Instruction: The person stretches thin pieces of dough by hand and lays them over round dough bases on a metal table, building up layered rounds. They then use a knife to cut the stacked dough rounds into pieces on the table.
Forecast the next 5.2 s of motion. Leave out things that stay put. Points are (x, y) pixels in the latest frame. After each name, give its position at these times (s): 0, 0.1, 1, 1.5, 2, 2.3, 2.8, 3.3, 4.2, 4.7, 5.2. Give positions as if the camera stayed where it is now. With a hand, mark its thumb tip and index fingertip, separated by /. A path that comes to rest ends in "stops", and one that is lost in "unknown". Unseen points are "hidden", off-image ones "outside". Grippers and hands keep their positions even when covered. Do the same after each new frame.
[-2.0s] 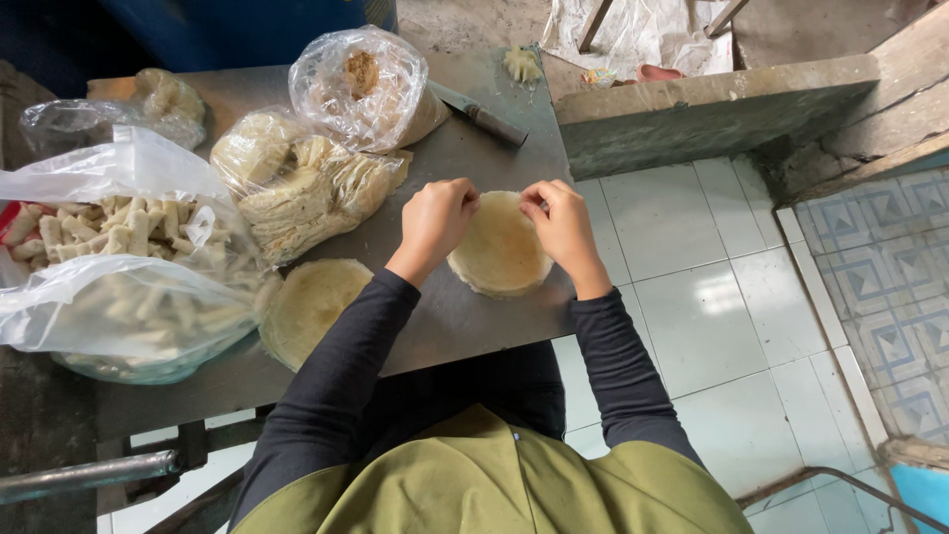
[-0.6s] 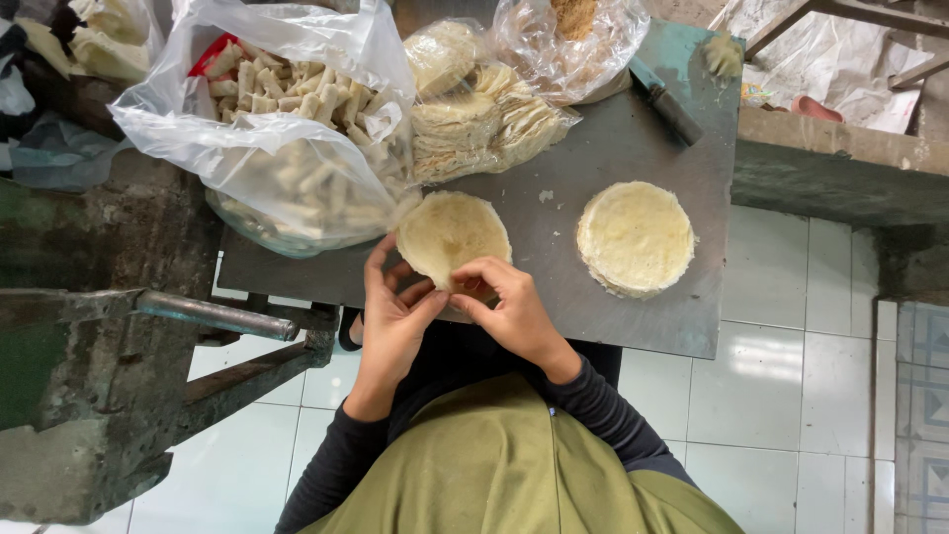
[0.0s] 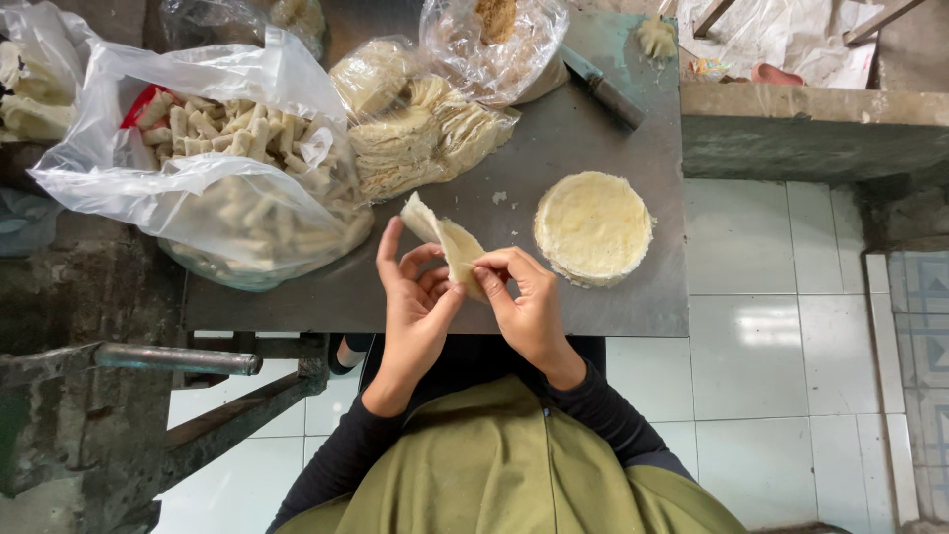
stack of round dough wrappers: (448, 248) (438, 250) (463, 257) (467, 281) (471, 279) (484, 289) (483, 282) (481, 281) (423, 264) stops
thin round dough wrapper: hidden hidden (474, 265) (477, 273) (506, 260) (496, 259) (512, 244) (512, 247) (684, 227) (669, 222) (650, 175)
left hand: (460, 288)/(396, 223) (457, 293)/(388, 236) (452, 296)/(448, 241) (468, 279)/(461, 233) (444, 276)/(472, 236) (492, 297)/(477, 230) (466, 288)/(477, 235) (474, 272)/(491, 238) (394, 256)/(363, 214) (623, 210)/(644, 203) (607, 174)/(616, 166)
right hand: (478, 269)/(478, 263) (471, 268)/(469, 264) (474, 253)/(476, 240) (463, 269)/(457, 244) (517, 222)/(511, 221) (473, 266)/(468, 234) (518, 222)/(523, 217) (478, 264)/(500, 221) (687, 186)/(683, 190) (711, 202)/(698, 209) (694, 189)/(695, 187)

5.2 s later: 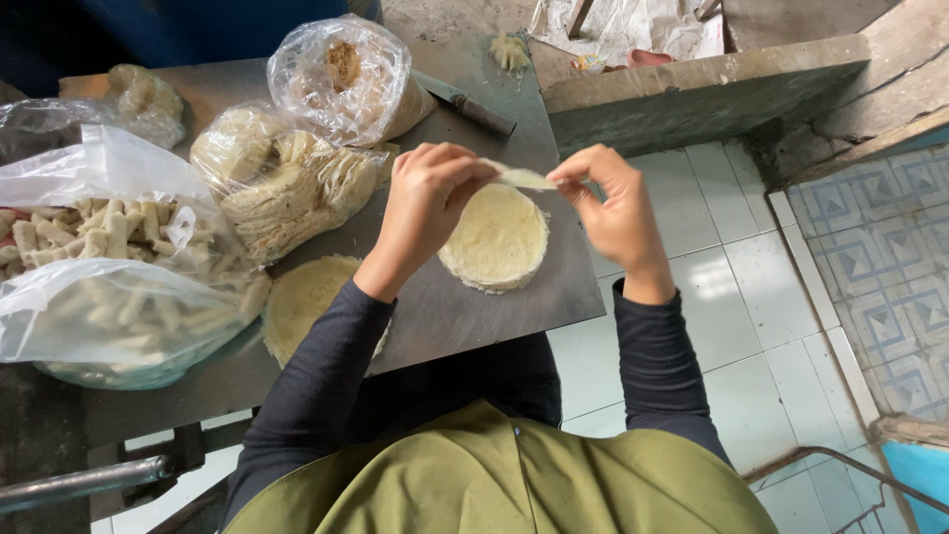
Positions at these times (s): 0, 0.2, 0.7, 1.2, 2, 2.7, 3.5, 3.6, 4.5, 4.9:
stack of round dough wrappers: (319, 311) (319, 311) (319, 311) (319, 311) (324, 303) (342, 305) (356, 315) (360, 316) (389, 302) (399, 309)
thin round dough wrapper: (519, 177) (495, 228) stops
left hand: (481, 185)/(486, 176) (464, 243)/(480, 242) (457, 272)/(473, 265) (297, 323)/(282, 310) (330, 344)/(307, 316) (357, 335)/(363, 333) (386, 340)/(377, 335) (385, 340)/(380, 332) (364, 306)/(376, 288) (387, 298)/(391, 267)
right hand: (559, 180)/(559, 179) (533, 242)/(523, 243) (536, 269)/(518, 268) (414, 335)/(401, 320) (334, 356)/(335, 327) (371, 343)/(372, 318) (399, 325)/(397, 322) (401, 319)/(399, 320) (425, 271)/(409, 270) (400, 274)/(404, 268)

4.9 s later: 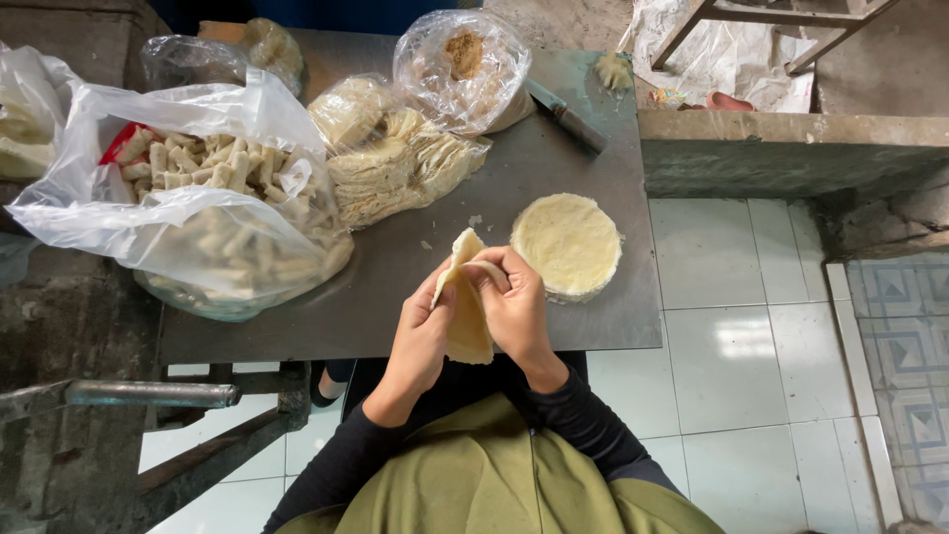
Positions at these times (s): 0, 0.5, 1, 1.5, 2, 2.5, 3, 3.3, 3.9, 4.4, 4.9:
stack of round dough wrappers: (464, 301) (472, 295) (476, 313) (483, 315) (476, 300) (401, 280) (414, 287) (414, 292) (402, 286) stops
thin round dough wrapper: (483, 282) (504, 266) (481, 284) (503, 278) (534, 276) (639, 191) (565, 249) (610, 219) (618, 211) (567, 242) (567, 240)
left hand: (453, 288)/(461, 259) (455, 303)/(470, 269) (462, 338)/(470, 282) (469, 321)/(485, 291) (454, 294)/(474, 276) (358, 279)/(384, 262) (373, 288)/(395, 274) (402, 287)/(375, 256) (575, 201)/(575, 194) (515, 253)/(527, 257) (426, 271)/(417, 246)
right hand: (469, 268)/(473, 263) (524, 252)/(496, 238) (479, 312)/(465, 280) (502, 288)/(491, 269) (543, 237)/(534, 235) (648, 186)/(648, 175) (562, 261)/(560, 245) (636, 201)/(626, 197) (647, 206)/(646, 197) (597, 280)/(579, 271) (524, 298)/(519, 277)

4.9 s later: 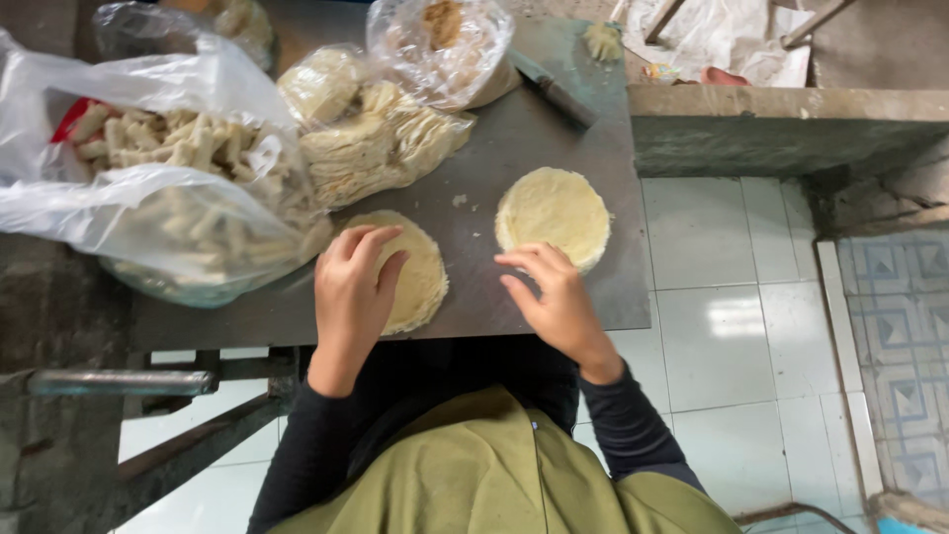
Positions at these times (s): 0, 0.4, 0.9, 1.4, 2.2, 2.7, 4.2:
stack of round dough wrappers: (393, 273) (393, 273) (393, 273) (377, 271) (368, 260) (414, 259) (462, 279)
thin round dough wrapper: hidden hidden hidden hidden hidden (434, 268) (497, 273)
left hand: (405, 255)/(395, 229) (378, 329)/(359, 309) (374, 329)/(371, 325) (374, 325)/(364, 317) (399, 303)/(379, 280) (397, 300)/(407, 267) (452, 280)/(458, 243)
right hand: (508, 281)/(502, 260) (426, 311)/(415, 303) (443, 297)/(422, 294) (433, 309)/(419, 308) (403, 275)/(395, 270) (445, 244)/(438, 245) (500, 237)/(485, 227)

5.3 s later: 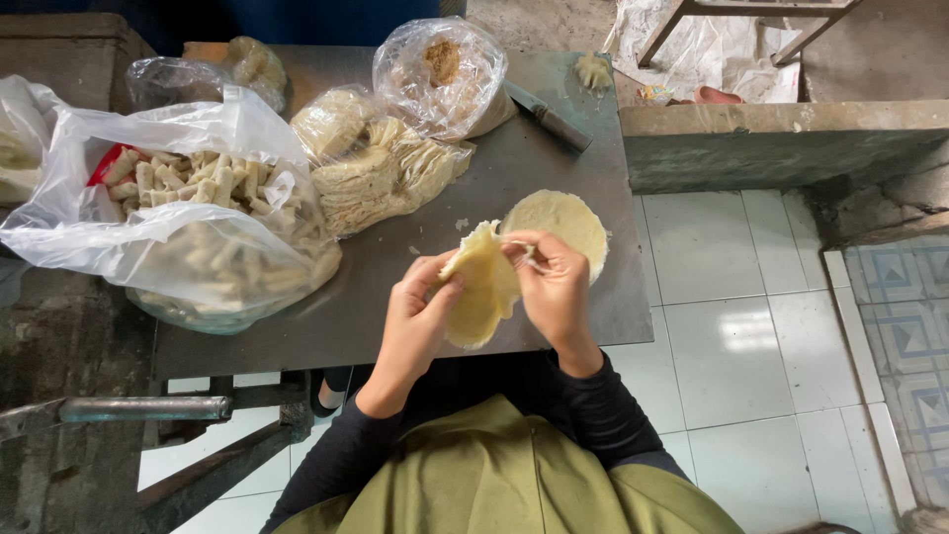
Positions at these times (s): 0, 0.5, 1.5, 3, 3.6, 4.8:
stack of round dough wrappers: (474, 289) (479, 296) (377, 285) (377, 285) (381, 285) (429, 272)
thin round dough wrapper: (512, 270) (503, 270) (611, 276) (551, 239) stops
left hand: (460, 280)/(466, 255) (469, 286)/(460, 267) (524, 312)/(493, 217) (346, 294)/(320, 286) (343, 300)/(340, 290) (465, 294)/(454, 273)
right hand: (508, 246)/(508, 238) (475, 283)/(481, 252) (609, 249)/(605, 258) (469, 281)/(460, 265) (400, 252)/(394, 251) (471, 302)/(468, 281)

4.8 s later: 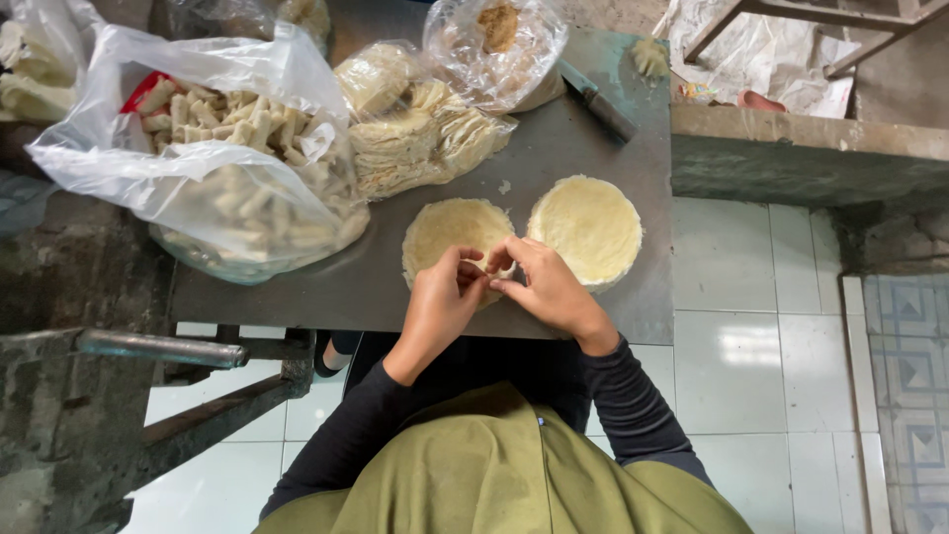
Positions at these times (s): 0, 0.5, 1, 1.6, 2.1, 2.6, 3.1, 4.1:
stack of round dough wrappers: (457, 249) (457, 249) (467, 256) (445, 270) (467, 270) (481, 276) (492, 259) (514, 299)
thin round dough wrapper: hidden hidden hidden hidden hidden (491, 266) (500, 258) (522, 279)
left hand: (487, 276)/(479, 253) (472, 274)/(474, 253) (454, 253)/(467, 229) (477, 344)/(458, 298) (468, 302)/(462, 297) (492, 289)/(473, 252) (475, 280)/(485, 245) (502, 307)/(522, 270)
right hand: (494, 285)/(493, 264) (506, 296)/(489, 280) (503, 301)/(485, 295) (468, 317)/(453, 294) (495, 286)/(472, 272) (498, 272)/(495, 271) (485, 259)/(502, 236) (531, 282)/(521, 259)

